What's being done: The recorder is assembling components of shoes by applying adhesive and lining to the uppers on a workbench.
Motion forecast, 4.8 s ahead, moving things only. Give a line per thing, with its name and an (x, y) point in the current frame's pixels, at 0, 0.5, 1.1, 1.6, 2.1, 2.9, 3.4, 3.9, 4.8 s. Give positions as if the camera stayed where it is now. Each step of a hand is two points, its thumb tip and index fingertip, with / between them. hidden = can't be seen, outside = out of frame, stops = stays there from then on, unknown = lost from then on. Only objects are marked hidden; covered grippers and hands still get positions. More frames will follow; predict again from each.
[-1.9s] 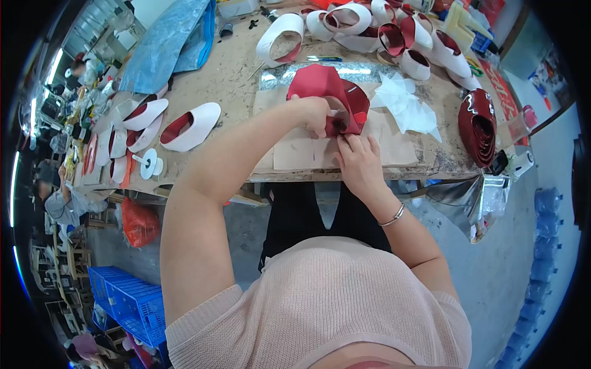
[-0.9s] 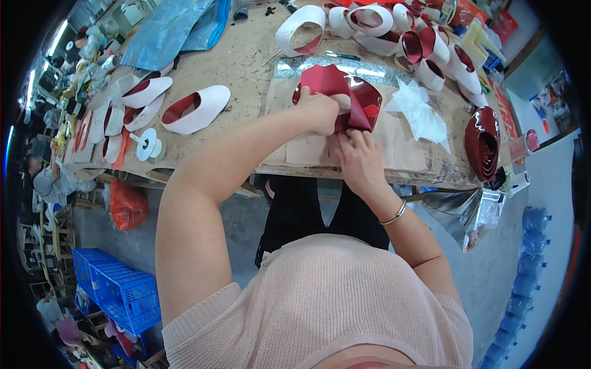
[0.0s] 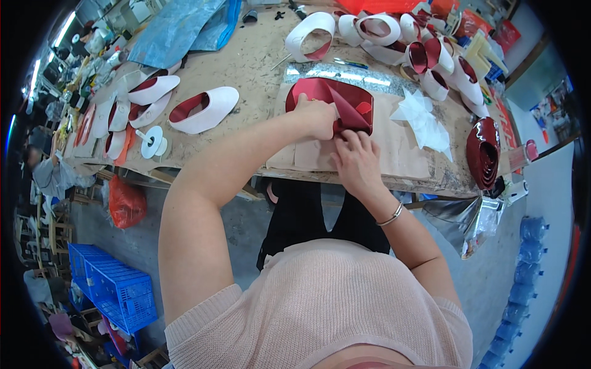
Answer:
glossy dark red shoe upper: (332, 104) (326, 104) (334, 105) (315, 111) (313, 114) (318, 112) (322, 107) (327, 110) (323, 103)
left hand: (324, 132)/(328, 128) (309, 134)/(309, 126) (307, 132)/(315, 122) (301, 135)/(303, 121) (295, 134)/(291, 134) (346, 164)/(328, 126) (360, 167)/(347, 127) (362, 177)/(356, 140) (367, 161)/(360, 135)
right hand: (337, 152)/(340, 138) (331, 153)/(335, 137) (320, 153)/(327, 134) (316, 150)/(319, 133) (309, 153)/(313, 132) (346, 166)/(358, 137) (369, 159)/(364, 142) (372, 169)/(364, 147) (361, 94)/(355, 96)

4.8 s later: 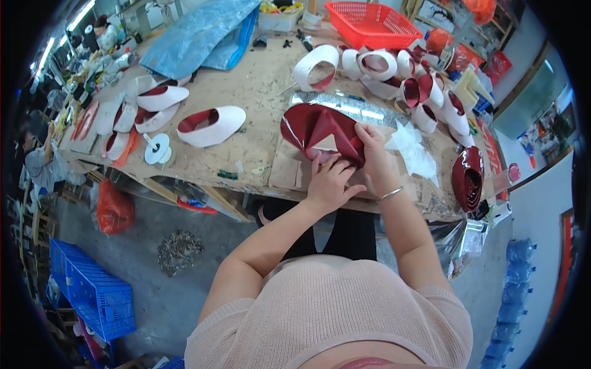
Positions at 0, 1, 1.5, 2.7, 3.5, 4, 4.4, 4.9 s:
glossy dark red shoe upper: (323, 132) (344, 127) (342, 129) (353, 137) (348, 148) (348, 152) stops
left hand: (361, 187)/(355, 163) (317, 174)/(323, 163) (328, 190)/(325, 163) (336, 208)/(339, 171) (334, 209)/(340, 170) (343, 213)/(350, 170) stops
right hand: (358, 126)/(352, 128) (332, 163)/(337, 157) (334, 158)/(336, 156) (344, 164)/(347, 162) (353, 163)/(357, 157) (351, 163)/(357, 157) (377, 175)/(368, 154) (369, 167)/(368, 162)

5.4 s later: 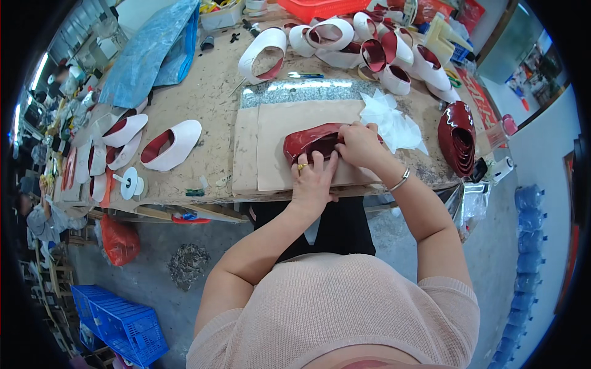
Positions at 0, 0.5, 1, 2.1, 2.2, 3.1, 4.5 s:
glossy dark red shoe upper: (323, 142) (321, 128) (310, 116) (314, 128) (315, 129) (293, 129) (301, 134)
left hand: (332, 197)/(335, 153) (286, 183)/(284, 156) (275, 170)/(276, 160) (317, 162)/(320, 150) (317, 162)/(319, 150) (298, 150)/(295, 131) (307, 177)/(309, 167)
right hand: (339, 148)/(342, 142) (301, 181)/(313, 150) (285, 167)/(294, 139) (345, 111)/(321, 109) (345, 112)/(321, 109) (307, 143)/(301, 142) (311, 138)/(305, 145)

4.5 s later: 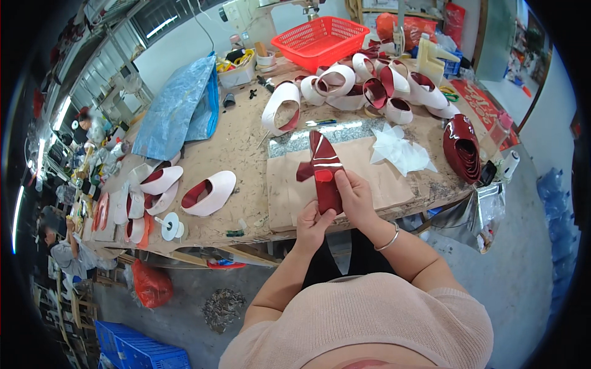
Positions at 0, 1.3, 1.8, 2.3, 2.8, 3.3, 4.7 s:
glossy dark red shoe upper: (324, 173) (329, 196) (326, 204) (320, 200) (322, 202) (325, 198) (335, 195)
left hand: (333, 210)/(334, 201) (313, 189)/(309, 187) (307, 193)/(304, 186) (329, 220)/(316, 206) (336, 218)/(312, 197) (311, 205)/(313, 198) (317, 206)/(323, 193)
right hand: (332, 175)/(328, 182) (340, 185)/(333, 159) (326, 191)/(312, 180) (308, 194)/(313, 183) (309, 193)/(312, 184) (326, 185)/(323, 171) (332, 177)/(333, 165)

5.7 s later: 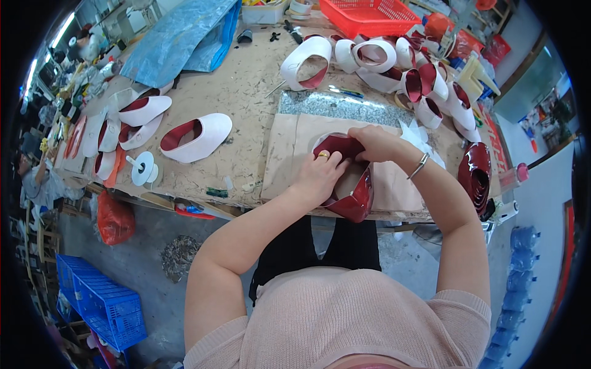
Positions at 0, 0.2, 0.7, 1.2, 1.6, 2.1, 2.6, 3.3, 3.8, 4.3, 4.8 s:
glossy dark red shoe upper: (345, 178) (347, 179) (348, 176) (346, 179) (340, 169) (362, 144) (361, 143) (333, 171) (332, 184) (358, 207) (347, 220)
left hand: (332, 176)/(347, 161) (336, 174)/(347, 160) (345, 174)/(358, 162) (353, 174)/(365, 154) (353, 102)/(342, 76) (348, 192)/(350, 175) (335, 174)/(330, 164) (340, 206)/(339, 196) (343, 234)/(342, 221) (344, 252)/(333, 226) (326, 274)/(316, 244)
right hand: (361, 159)/(354, 141) (361, 161)/(353, 142) (372, 168)/(378, 158) (370, 169)/(383, 168) (365, 149)/(372, 155) (362, 183)/(363, 161) (360, 166)/(373, 144) (359, 167)/(337, 175) (357, 195)/(341, 206) (390, 221)/(381, 228) (341, 259)/(359, 260)

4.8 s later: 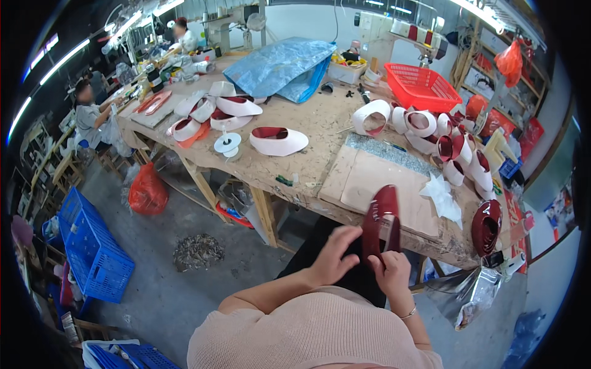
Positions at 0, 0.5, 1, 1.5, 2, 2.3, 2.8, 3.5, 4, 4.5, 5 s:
glossy dark red shoe upper: (381, 226) (386, 227) (385, 211) (419, 222) (413, 225) (411, 222) (499, 239) (492, 231) (474, 196) stops
white shoe upper with red lining: (278, 141) (278, 141) (278, 141) (278, 141) (278, 141) (278, 141) (278, 141) (278, 141) (283, 140) (361, 151) (386, 182)
left hand: (357, 260)/(357, 231) (371, 278)/(380, 257) (378, 264)/(383, 252) (398, 252)/(399, 243) (392, 252)/(393, 242) (389, 248)/(389, 238) (366, 251)/(363, 243) (341, 273)/(339, 269) (301, 146)/(294, 139) (354, 166)/(360, 156) (304, 155)/(315, 162)
right hand: (369, 259)/(383, 265) (386, 263)/(387, 265) (395, 245)/(394, 249) (420, 255)/(421, 262) (419, 256)/(420, 261) (419, 254)/(419, 257) (487, 265)/(486, 268) (480, 249)/(491, 244) (473, 250)/(479, 247) (502, 240)/(502, 260) (380, 222)/(389, 209)

